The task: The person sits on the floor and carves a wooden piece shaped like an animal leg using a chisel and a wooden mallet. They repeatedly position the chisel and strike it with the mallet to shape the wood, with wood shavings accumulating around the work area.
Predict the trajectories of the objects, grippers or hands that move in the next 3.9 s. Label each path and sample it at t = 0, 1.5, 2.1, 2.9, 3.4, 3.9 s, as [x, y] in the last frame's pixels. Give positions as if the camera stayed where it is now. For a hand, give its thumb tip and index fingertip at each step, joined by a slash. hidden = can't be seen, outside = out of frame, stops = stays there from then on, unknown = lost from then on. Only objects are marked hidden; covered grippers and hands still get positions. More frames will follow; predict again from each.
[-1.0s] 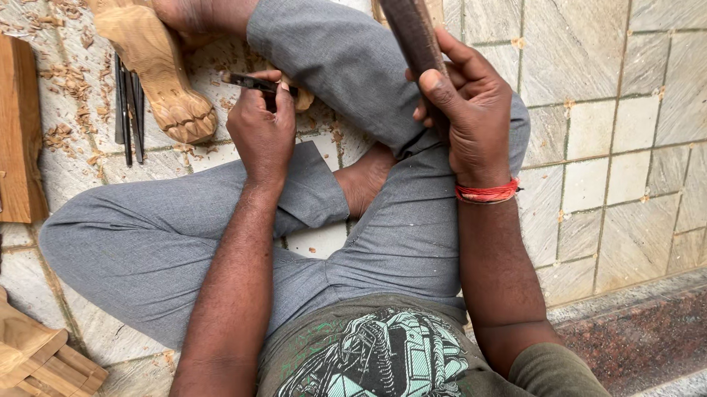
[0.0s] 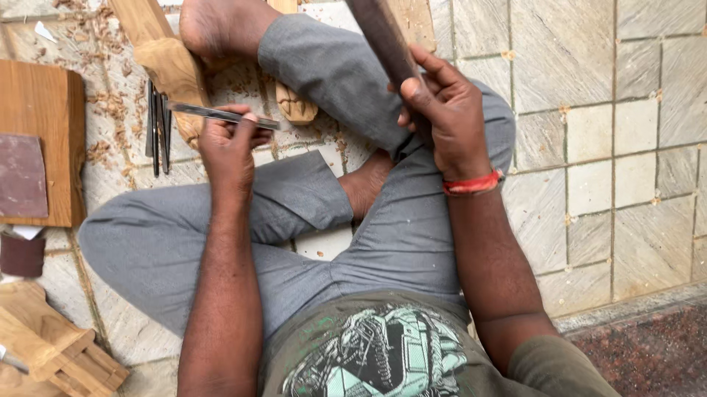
dark metal chisel: [223, 115] [329, 115] [210, 130] [250, 107] [253, 104] hidden
long dark wooden mallet: [392, 53] [475, 62] [469, 47] [448, 73] [375, 93] [257, 104]
slimmer carved wooden animal leg: [289, 72] [292, 67] [266, 83] stops
left hand: [248, 114]/[245, 108] [341, 137]/[315, 116] [219, 131]/[224, 118] [270, 108]/[248, 102] [273, 107]/[250, 94] [283, 116]/[240, 92]
right hand: [405, 84]/[410, 45] [499, 112]/[456, 120] [490, 109]/[453, 107] [472, 117]/[444, 106] [392, 152]/[403, 88] [324, 151]/[306, 101]

